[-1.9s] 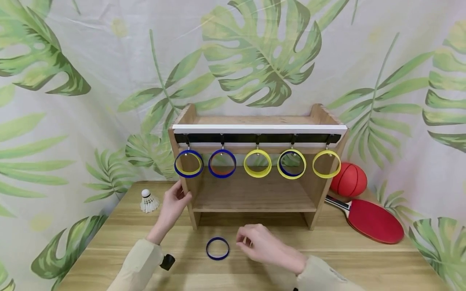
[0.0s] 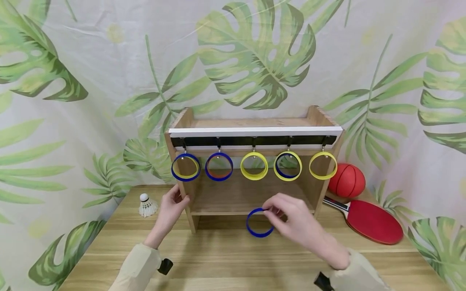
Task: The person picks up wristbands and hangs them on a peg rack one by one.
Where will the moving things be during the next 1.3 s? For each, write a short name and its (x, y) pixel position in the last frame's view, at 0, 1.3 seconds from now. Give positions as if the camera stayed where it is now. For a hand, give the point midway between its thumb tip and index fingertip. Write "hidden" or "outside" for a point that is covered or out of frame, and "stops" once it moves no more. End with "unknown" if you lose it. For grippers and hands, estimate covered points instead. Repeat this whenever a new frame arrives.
blue wristband: (260, 222) (320, 166)
right hand: (256, 210) (318, 154)

